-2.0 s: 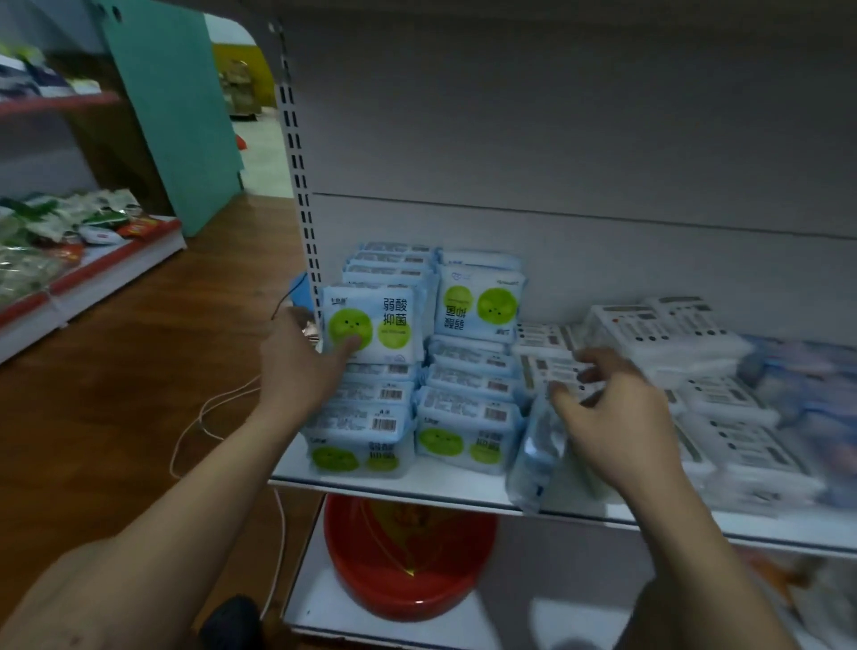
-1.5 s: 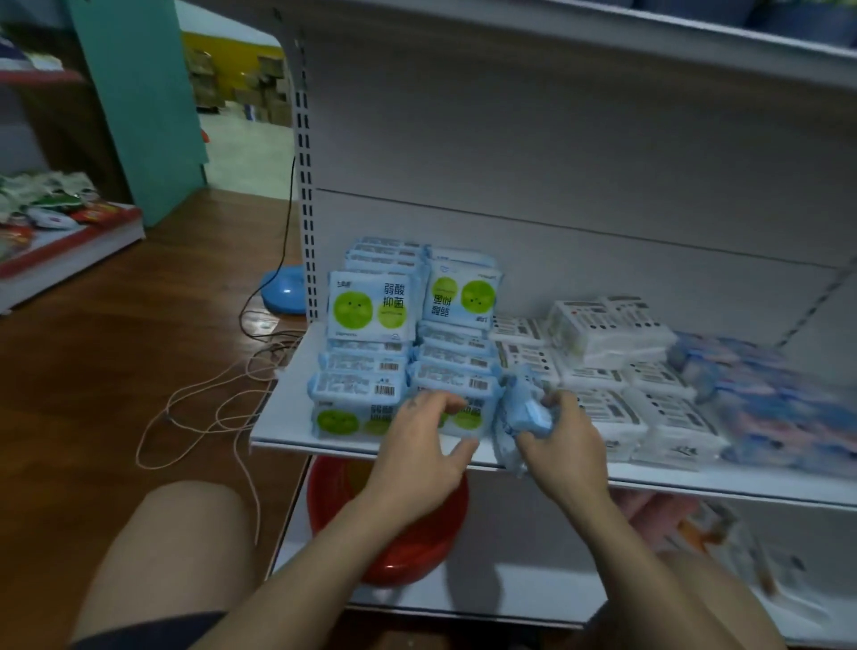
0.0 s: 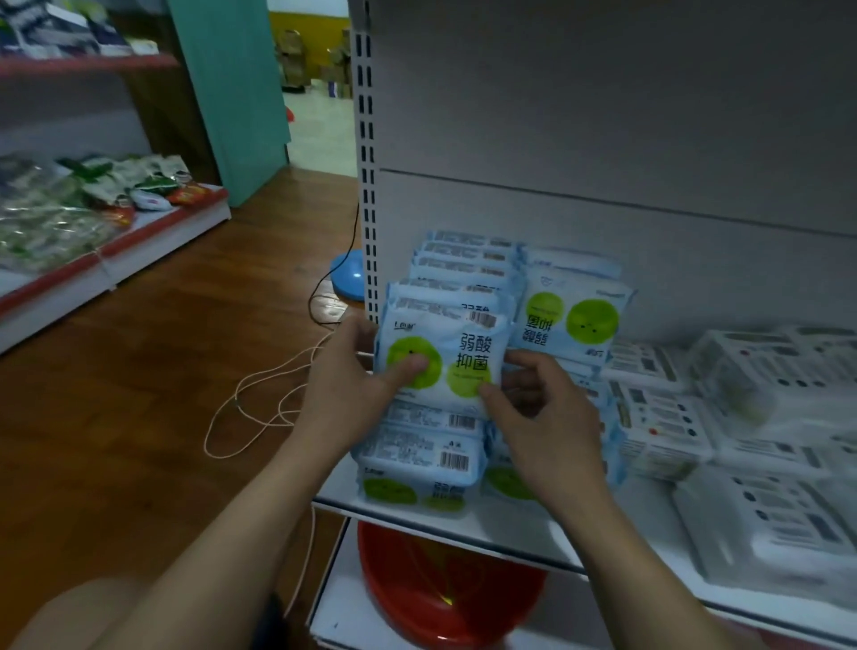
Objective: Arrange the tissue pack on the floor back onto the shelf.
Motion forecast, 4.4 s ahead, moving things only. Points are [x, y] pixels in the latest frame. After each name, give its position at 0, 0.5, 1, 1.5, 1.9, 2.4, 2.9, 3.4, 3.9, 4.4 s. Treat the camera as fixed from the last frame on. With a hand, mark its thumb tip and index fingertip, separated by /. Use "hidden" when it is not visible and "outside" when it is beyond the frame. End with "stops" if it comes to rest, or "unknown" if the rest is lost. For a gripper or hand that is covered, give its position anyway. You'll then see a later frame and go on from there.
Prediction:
light blue tissue pack with green circles: [572, 318] [572, 318] [572, 318] [572, 318] [567, 312] [667, 340] [391, 395] [437, 408] [436, 406] [445, 413]
left hand: [425, 358]/[394, 334] [411, 358]/[354, 300] [499, 476]/[489, 432] [527, 521]/[543, 478] [550, 478]/[550, 460] [516, 421]/[494, 378] [369, 432]/[330, 338] [413, 408]/[381, 359] [419, 429]/[384, 370] [447, 415]/[403, 344]
right hand: [481, 383]/[500, 360] [573, 380]/[591, 358] [582, 466]/[603, 406] [596, 388]/[585, 358] [579, 326]/[595, 251] [653, 380]/[727, 331] [498, 439]/[534, 403] [551, 473]/[592, 432] [444, 492]/[478, 433] [557, 393]/[580, 355]

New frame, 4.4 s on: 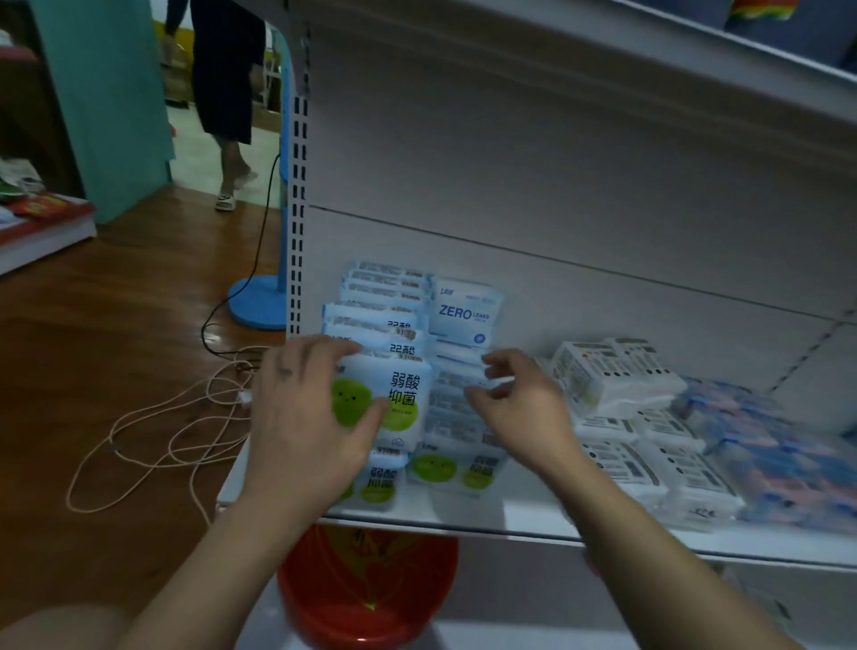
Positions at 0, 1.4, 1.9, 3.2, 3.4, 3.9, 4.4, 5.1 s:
light blue tissue pack with green circles: [465, 314] [539, 361] [503, 297] [503, 295] [494, 326] [510, 378] [515, 375] [532, 340]
light blue tissue pack with green circles: [458, 355] hidden hidden [623, 269] [575, 333] [606, 378] [565, 379] [522, 288]
left hand: [387, 401]/[349, 348] [507, 365]/[474, 330] [517, 308]/[451, 257] [492, 282]/[461, 279] [523, 324]/[489, 320] [509, 367]/[468, 344] [525, 383]/[482, 346] [544, 293]/[503, 247]
right hand: [465, 383]/[479, 355] [531, 425]/[544, 361] [524, 288]/[538, 255] [636, 286]/[648, 266] [576, 377]/[594, 355] [623, 380]/[617, 372] [589, 385]/[593, 355] [546, 389]/[555, 374]

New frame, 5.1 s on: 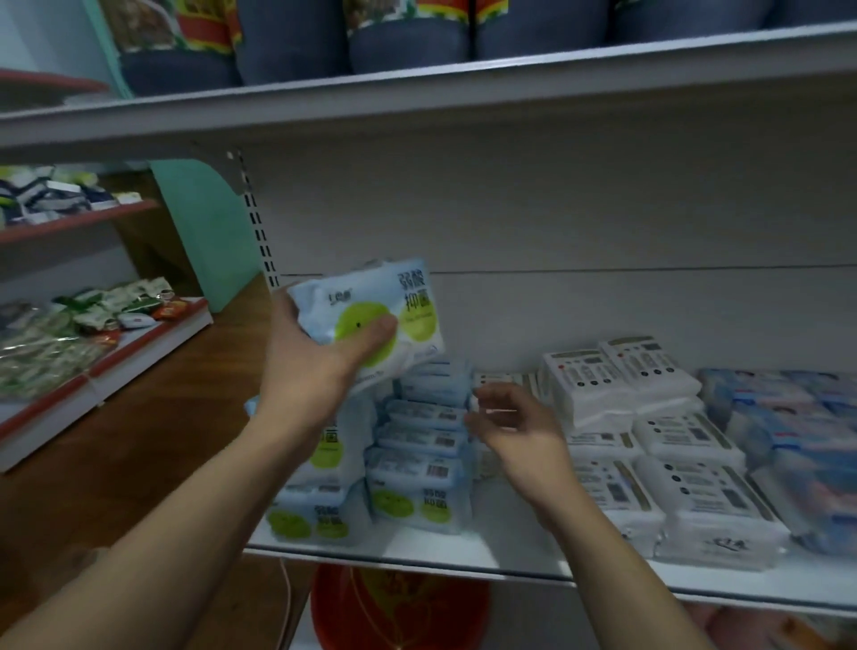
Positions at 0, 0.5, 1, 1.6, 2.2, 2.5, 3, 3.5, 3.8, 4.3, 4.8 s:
light blue tissue pack with green circles: [379, 371] hidden hidden [310, 452] hidden hidden hidden hidden hidden hidden [313, 387]
light blue tissue pack with green circles: [371, 322] [305, 302] [291, 308] [290, 392] [289, 347] [271, 342] [281, 317] [286, 320] [291, 314] [341, 382] [309, 328]
light blue tissue pack with green circles: [435, 382] [415, 379] [417, 345] [357, 362] [447, 319] [445, 363] [411, 383] [419, 390] stops
light blue tissue pack with green circles: hidden hidden [409, 381] [409, 381] [409, 381] [409, 381] [409, 381] [408, 366] [410, 301] [388, 367] [454, 323]
left hand: [390, 323]/[341, 289] [307, 298]/[279, 269] [291, 295]/[255, 288] [317, 372]/[306, 348] [285, 330]/[263, 311] [265, 331]/[248, 309] [282, 305]/[262, 282] [275, 307]/[269, 287] [280, 297]/[264, 279] [355, 359]/[341, 341] [306, 311]/[285, 290]
right hand: [466, 412]/[473, 395] [414, 388]/[416, 359] [424, 340]/[438, 333] [355, 394]/[395, 305] [454, 323]/[475, 298] [462, 360]/[463, 332] [417, 378]/[438, 389] [434, 373]/[443, 370] [442, 314]/[450, 292] [393, 382]/[419, 334] [458, 315]/[480, 305]

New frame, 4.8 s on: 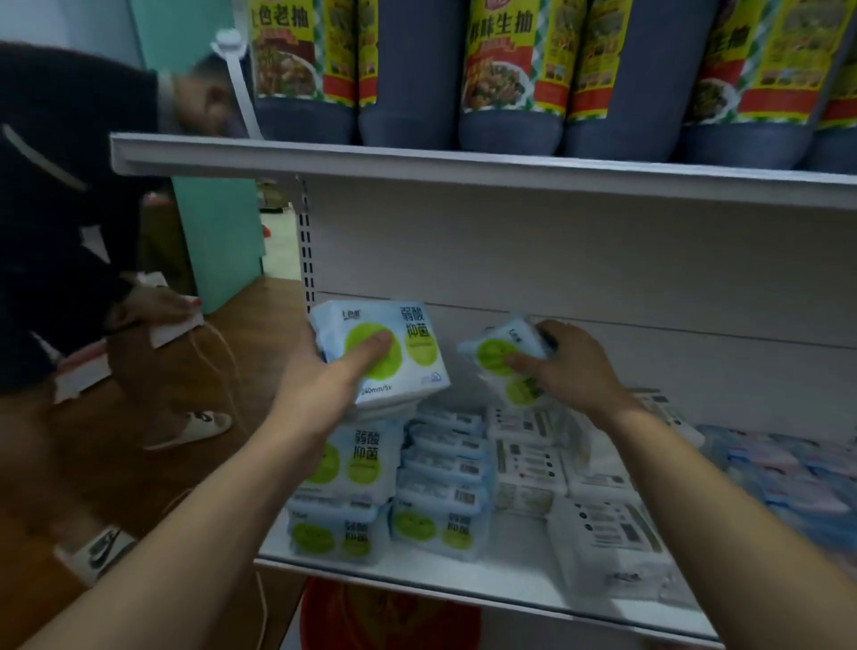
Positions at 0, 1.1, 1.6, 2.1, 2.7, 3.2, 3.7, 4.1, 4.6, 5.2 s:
light blue tissue pack with green circles: [386, 406] [365, 400] [418, 324] [432, 336] [444, 345] [442, 347] [461, 349] stops
light blue tissue pack with green circles: [382, 351] [363, 353] [454, 347] [476, 368] [448, 378] stops
light blue tissue pack with green circles: [509, 362] [440, 397] hidden hidden hidden hidden hidden hidden hidden hidden
light blue tissue pack with green circles: [439, 517] [439, 517] [439, 517] [439, 517] [446, 481] [445, 486] [454, 486] [440, 478] stops
left hand: [386, 336]/[363, 314] [366, 346]/[349, 324] [458, 343]/[420, 293] [448, 389]/[441, 357] [463, 524]/[471, 485] [470, 537]/[467, 515] [471, 525]/[463, 497] [376, 464]/[378, 397] [334, 481]/[308, 425] [345, 501]/[327, 435]
right hand: [504, 354]/[523, 347] [456, 405]/[458, 400] [460, 369]/[443, 301] [476, 389]/[487, 338] [444, 381]/[463, 345] [448, 387]/[460, 335] [472, 420]/[477, 381] [440, 461]/[462, 413] [338, 467]/[383, 382] [376, 467]/[393, 422]

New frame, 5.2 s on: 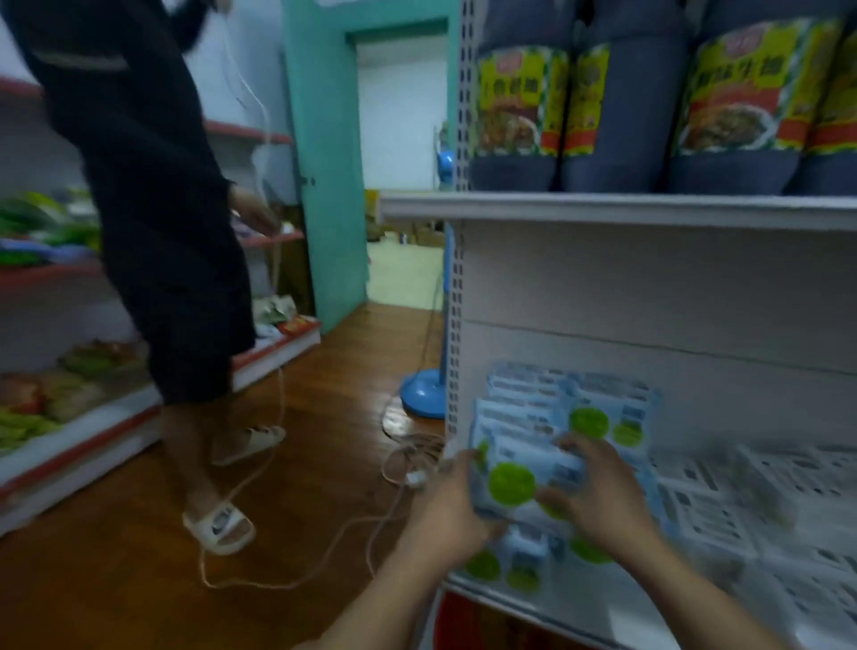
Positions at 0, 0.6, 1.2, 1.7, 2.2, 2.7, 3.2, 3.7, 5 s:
light blue tissue pack with green circles: [505, 402] [505, 402] [505, 402] [505, 402] [505, 402] [501, 430] [507, 429] [511, 428] [473, 430]
light blue tissue pack with green circles: [506, 428] [506, 428] [506, 428] [506, 428] [502, 450] [620, 434] [597, 437] [584, 426] [598, 433]
light blue tissue pack with green circles: [529, 478] [622, 521] [597, 553] [589, 550] stops
left hand: [511, 519]/[485, 451] [519, 521]/[485, 437] [524, 557]/[504, 510] [503, 529]/[479, 474] [497, 498]/[471, 429] [500, 457]/[456, 400] [503, 436]/[483, 402] [498, 437]/[482, 407] [459, 438]/[446, 411]
right hand: [536, 489]/[552, 446] [631, 529]/[644, 488] [608, 563]/[622, 519] [547, 470]/[583, 417] [512, 451]/[527, 417] [642, 441]/[651, 416] [611, 429]/[637, 409] [554, 432]/[577, 380] [490, 544]/[518, 478]

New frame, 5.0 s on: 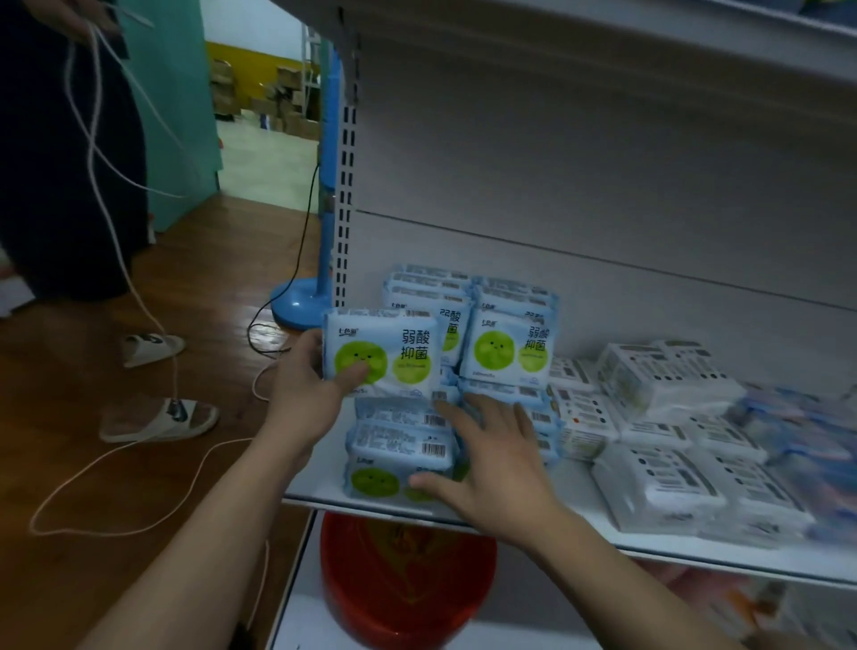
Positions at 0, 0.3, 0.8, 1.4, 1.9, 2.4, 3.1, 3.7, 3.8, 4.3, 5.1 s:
light blue tissue pack with green circles: [383, 352] [393, 356] [418, 352] [433, 349] stops
light blue tissue pack with green circles: [505, 466] [505, 466] [505, 466] [501, 463] [499, 466] [502, 468] [505, 469] [488, 465] stops
left hand: [366, 363]/[348, 332] [374, 364]/[358, 334] [404, 356]/[386, 338] [426, 422]/[392, 366] [404, 469]/[411, 419] [419, 487]/[337, 407] [428, 487]/[374, 395] [457, 455]/[424, 356] [462, 446]/[433, 343] [625, 467]/[589, 358] [721, 515]/[682, 438]
right hand: [408, 480]/[432, 402] [403, 460]/[424, 428] [480, 450]/[497, 415] [511, 451]/[535, 390] [524, 467]/[525, 442] [514, 478]/[565, 421] [514, 471]/[538, 407] [491, 433]/[528, 346] [494, 435]/[528, 344] [707, 460]/[749, 372] [797, 532]/[827, 464]

